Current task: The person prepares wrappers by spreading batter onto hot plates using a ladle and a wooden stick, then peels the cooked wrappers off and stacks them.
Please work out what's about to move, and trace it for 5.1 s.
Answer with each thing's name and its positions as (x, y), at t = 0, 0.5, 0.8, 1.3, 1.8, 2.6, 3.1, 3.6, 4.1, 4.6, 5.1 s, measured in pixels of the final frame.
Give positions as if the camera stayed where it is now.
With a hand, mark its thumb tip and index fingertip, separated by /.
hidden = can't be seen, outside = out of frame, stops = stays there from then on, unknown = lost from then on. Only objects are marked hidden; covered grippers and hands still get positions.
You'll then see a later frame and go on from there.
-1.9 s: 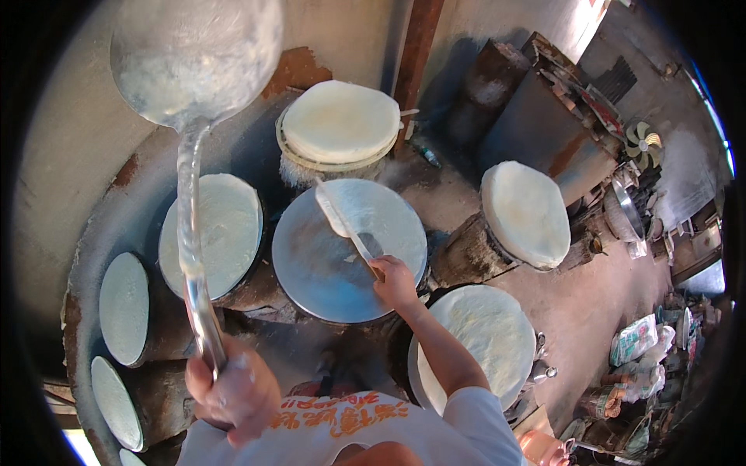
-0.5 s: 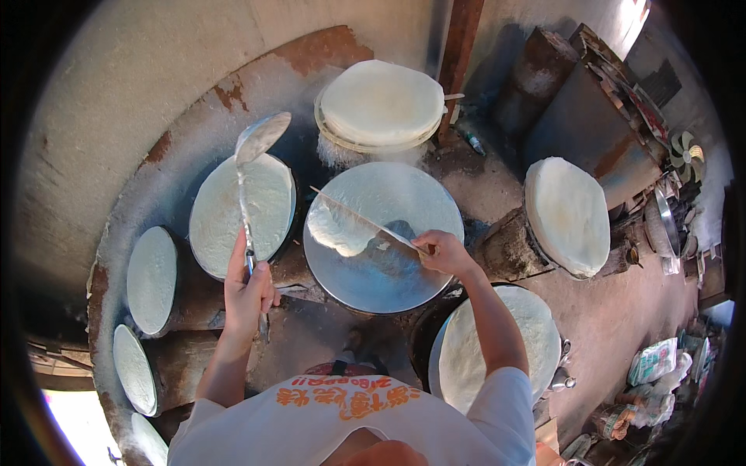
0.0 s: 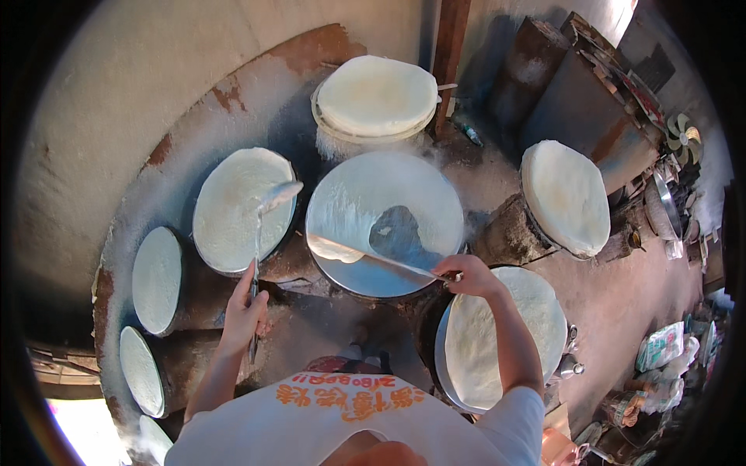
metal ladle: (259, 227) (306, 272) (236, 211) (178, 217) (197, 220) (294, 207) (323, 207) (328, 189) (315, 200) (326, 221) (333, 260)
long flat wooden stick: (379, 259) (396, 252) (337, 273) (335, 285) (360, 303) (407, 291) (431, 224) (430, 259) (406, 238) (391, 263) (346, 247)
left hand: (268, 291)/(256, 260) (301, 328)/(296, 297) (241, 299)/(235, 262) (186, 297)/(186, 260) (201, 298)/(201, 261) (285, 296)/(283, 253) (303, 293)/(304, 252) (307, 254)/(316, 215) (297, 250)/(308, 218) (316, 239)/(325, 229) (334, 275)/(335, 274)
right hand: (445, 281)/(431, 267) (441, 307)/(432, 291) (345, 323)/(351, 309) (315, 320)/(324, 312) (345, 347)/(356, 336) (408, 335)/(411, 322) (432, 283)/(439, 267) (415, 316)/(424, 303) (416, 303)/(422, 288) (413, 327)/(414, 312) (370, 324)/(380, 310)

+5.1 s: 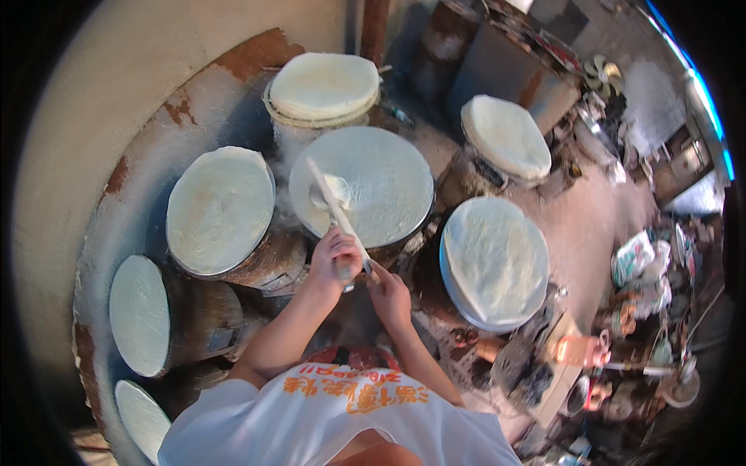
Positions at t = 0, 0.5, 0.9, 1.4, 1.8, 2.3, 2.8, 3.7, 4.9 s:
metal ladle: (333, 216) (221, 305) outside hidden hidden hidden hidden hidden hidden
long flat wooden stick: (336, 210) (329, 268) (240, 434) (203, 324) (215, 128) (193, 121) (356, 185) (326, 106) (539, 203)
thin round wrapper: (220, 211) (220, 211) (220, 211) (220, 211) (220, 211) (210, 212) (234, 221) (209, 211) (498, 262)
left hand: (337, 229)/(338, 228) (245, 422)/(265, 443) outside outside outside (150, 261)/(135, 252) (181, 189)/(178, 186) (152, 225)/(147, 219) (487, 200)/(480, 198)
right hand: (377, 276)/(381, 261) (393, 302)/(384, 290) (291, 425)/(276, 417) (244, 349)/(249, 339) (253, 161)/(256, 150) (236, 155)/(241, 148) (296, 202)/(295, 215) (281, 191)/(294, 182) (536, 257)/(542, 260)

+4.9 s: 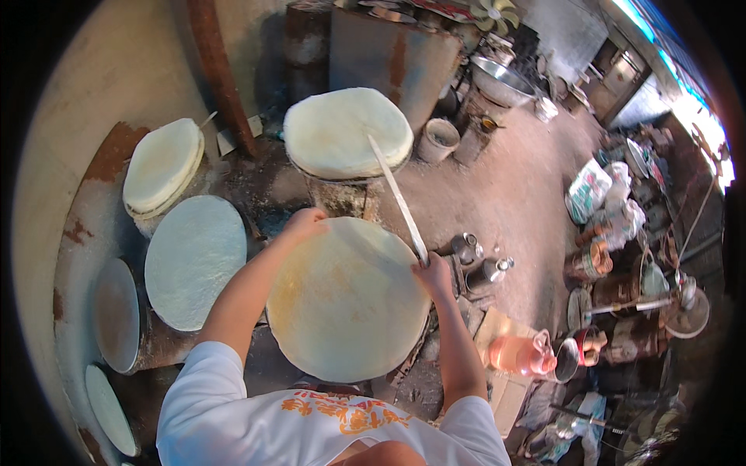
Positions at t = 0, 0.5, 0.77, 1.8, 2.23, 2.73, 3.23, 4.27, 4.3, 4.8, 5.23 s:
long flat wooden stick: (400, 200) (485, 146) (415, 46) (157, 291) (130, 354) (125, 447) (118, 464) hidden hidden hidden hidden
thin round wrapper: (347, 298) (345, 280) (319, 162) (347, 130) stops
left hand: (328, 225)/(322, 224) (297, 213)/(294, 215) (280, 90)/(278, 92) (130, 247)/(184, 210) unknown
right hand: (415, 267)/(427, 267) (441, 267)/(452, 264) (420, 132)/(430, 132) (406, 195)/(403, 192) (185, 396)/(179, 394) (161, 461)/(159, 463) outside (125, 465)/(121, 459) outside/(122, 463) unknown

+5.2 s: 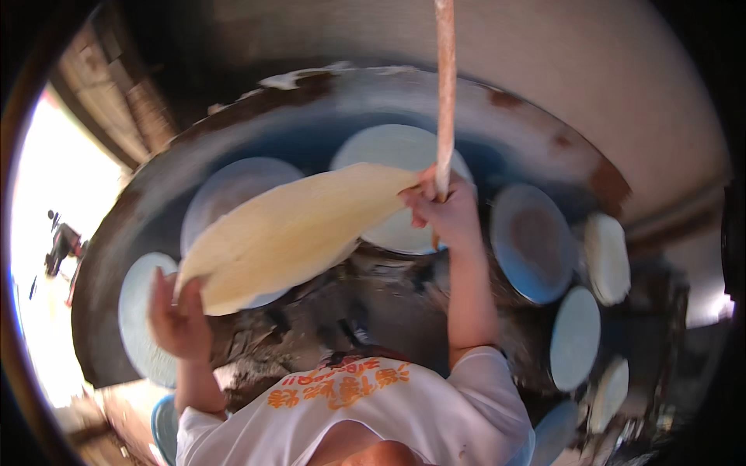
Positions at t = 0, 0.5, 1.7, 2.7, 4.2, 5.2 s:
long flat wooden stick: (445, 105) (668, 237) (640, 261) (174, 320) (228, 428) outside
thin round wrapper: (291, 235) (592, 223) (610, 256) stops
left hand: (194, 285)/(164, 273) (607, 188)/(620, 173) (576, 247)/(577, 240) (223, 406)/(229, 406) (236, 426)/(232, 422) unknown
right hand: (405, 198)/(422, 194) (631, 259)/(636, 266) (602, 285)/(601, 282) (208, 356)/(207, 357) (253, 429)/(244, 421) outside

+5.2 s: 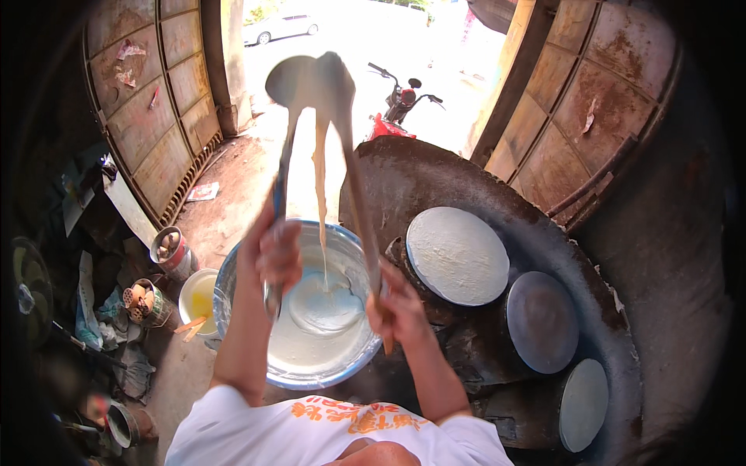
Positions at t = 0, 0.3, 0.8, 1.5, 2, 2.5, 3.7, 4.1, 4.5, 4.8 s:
metal ladle: (289, 137) (273, 254) (275, 246) (586, 311) (570, 339) (562, 299) (558, 281) (572, 289) (559, 291) (539, 307)
long flat wooden stick: (361, 210) (336, 299) (345, 288) (541, 339) (546, 375) (564, 355) (561, 316) (577, 321) (546, 322) (540, 307)
left hand: (267, 206)/(266, 240) (258, 283)/(254, 300) (258, 276)/(249, 296) (567, 312)/(555, 322) (538, 345)/(555, 338) (537, 304)/(551, 300) (540, 297)/(547, 292) (558, 319)/(558, 302) (550, 325)/(543, 304) (533, 348)/(522, 321)
right hand: (384, 294)/(374, 262) (370, 340)/(361, 321) (371, 347)/(361, 330) (502, 387)/(514, 379) (518, 389)/(527, 385) (530, 379)/(544, 372) (546, 349)/(551, 339) (567, 356)/(568, 345) (555, 356)/(553, 349) (552, 341)/(549, 334)

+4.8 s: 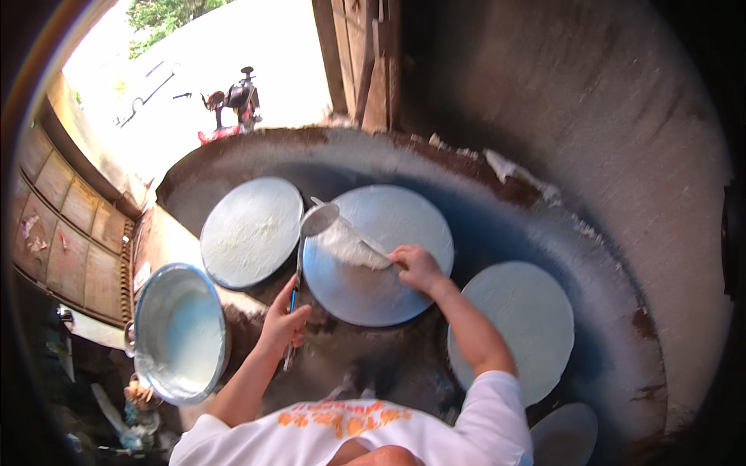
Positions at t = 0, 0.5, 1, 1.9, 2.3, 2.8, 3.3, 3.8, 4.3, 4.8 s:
metal ladle: (301, 254) (272, 274) (302, 287) (223, 261) (227, 273) (281, 273) (355, 273) (362, 264) (330, 313) (312, 273)
long flat wooden stick: (361, 236) (383, 259) (379, 256) (319, 293) (371, 304) (393, 286) (448, 303) (402, 303) (368, 296) (336, 341)
left hand: (308, 311)/(293, 280) (282, 323)/(271, 295) (300, 343)/(291, 313) (218, 317)/(226, 283) (215, 325)/(225, 290) (267, 329)/(277, 292) (322, 325)/(337, 290) (360, 277)/(357, 275) (321, 313)/(304, 325) (301, 264)/(279, 280)
right hand: (409, 269)/(400, 261) (439, 283)/(427, 274) (433, 292)/(421, 279) (307, 319)/(315, 314) (343, 322)/(351, 315) (383, 342)/(389, 330) (425, 359)/(436, 345) (412, 353)/(419, 339) (373, 344)/(384, 333) (351, 388)/(361, 378)

